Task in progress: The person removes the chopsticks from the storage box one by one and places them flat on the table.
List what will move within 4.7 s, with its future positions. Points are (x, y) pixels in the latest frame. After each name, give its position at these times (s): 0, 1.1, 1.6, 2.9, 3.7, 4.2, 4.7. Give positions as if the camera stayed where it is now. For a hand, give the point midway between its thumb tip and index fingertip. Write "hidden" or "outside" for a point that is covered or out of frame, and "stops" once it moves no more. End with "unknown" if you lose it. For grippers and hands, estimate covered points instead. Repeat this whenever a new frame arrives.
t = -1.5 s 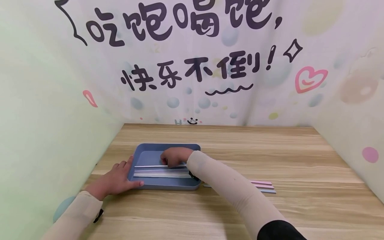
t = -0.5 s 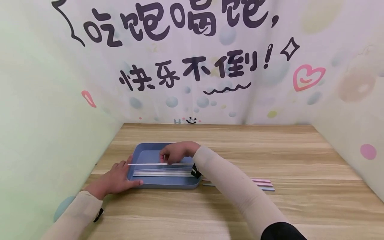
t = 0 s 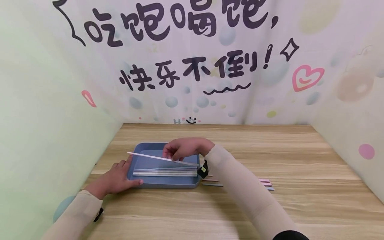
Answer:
pale pink chopstick: (164, 159) (229, 167) (237, 173) stops
right hand: (169, 160) (231, 167) (239, 172) (239, 173) (233, 167) (206, 157) (182, 156)

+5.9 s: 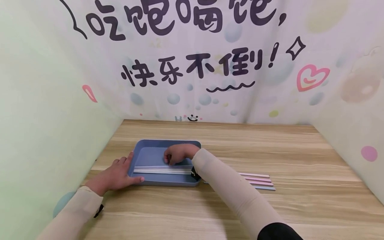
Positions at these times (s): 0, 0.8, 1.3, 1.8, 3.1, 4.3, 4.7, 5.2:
light blue chopstick: (166, 166) (165, 164) (165, 161) (168, 155) (226, 164) (244, 171) (247, 171) (243, 171)
right hand: (169, 164) (170, 164) (169, 162) (172, 155) (226, 163) (241, 169) (242, 168) (238, 165)

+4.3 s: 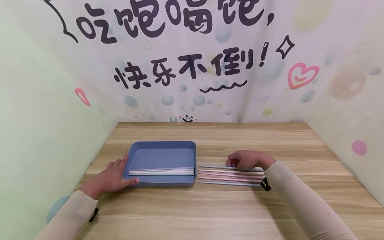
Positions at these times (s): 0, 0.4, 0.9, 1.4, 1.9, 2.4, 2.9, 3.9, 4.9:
right hand: (235, 167) (236, 167) (232, 163) (211, 160) (186, 159) (172, 156) (164, 159) (163, 168) (164, 167)

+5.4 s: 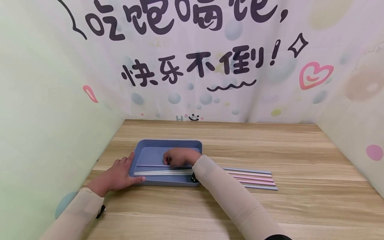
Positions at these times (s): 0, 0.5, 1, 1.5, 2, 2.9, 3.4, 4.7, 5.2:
lavender chopstick: (167, 166) (166, 167) (166, 161) (194, 158) (229, 161) (238, 168) stops
right hand: (170, 166) (170, 166) (171, 160) (196, 157) (230, 160) (239, 165) (239, 165) (185, 155) (168, 161)

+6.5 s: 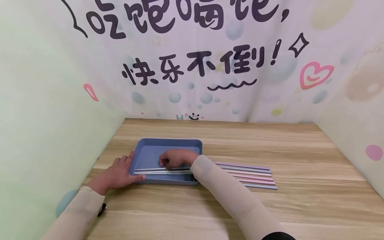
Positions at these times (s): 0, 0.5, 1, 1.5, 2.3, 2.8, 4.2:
pale mint chopstick: (165, 169) (165, 165) (165, 157) (175, 155) (222, 157) (235, 161) (237, 164)
right hand: (165, 168) (166, 164) (164, 157) (174, 155) (219, 156) (231, 159) (233, 162)

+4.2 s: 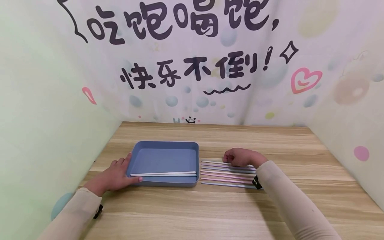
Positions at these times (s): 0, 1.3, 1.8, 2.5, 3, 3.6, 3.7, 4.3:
white chopstick: (164, 173) (164, 173) (164, 173) (162, 172) (162, 168) (163, 159) (165, 157) (191, 156)
right hand: (229, 163) (174, 160) (164, 168) (164, 171) (165, 168) (167, 159) (169, 157) (191, 156)

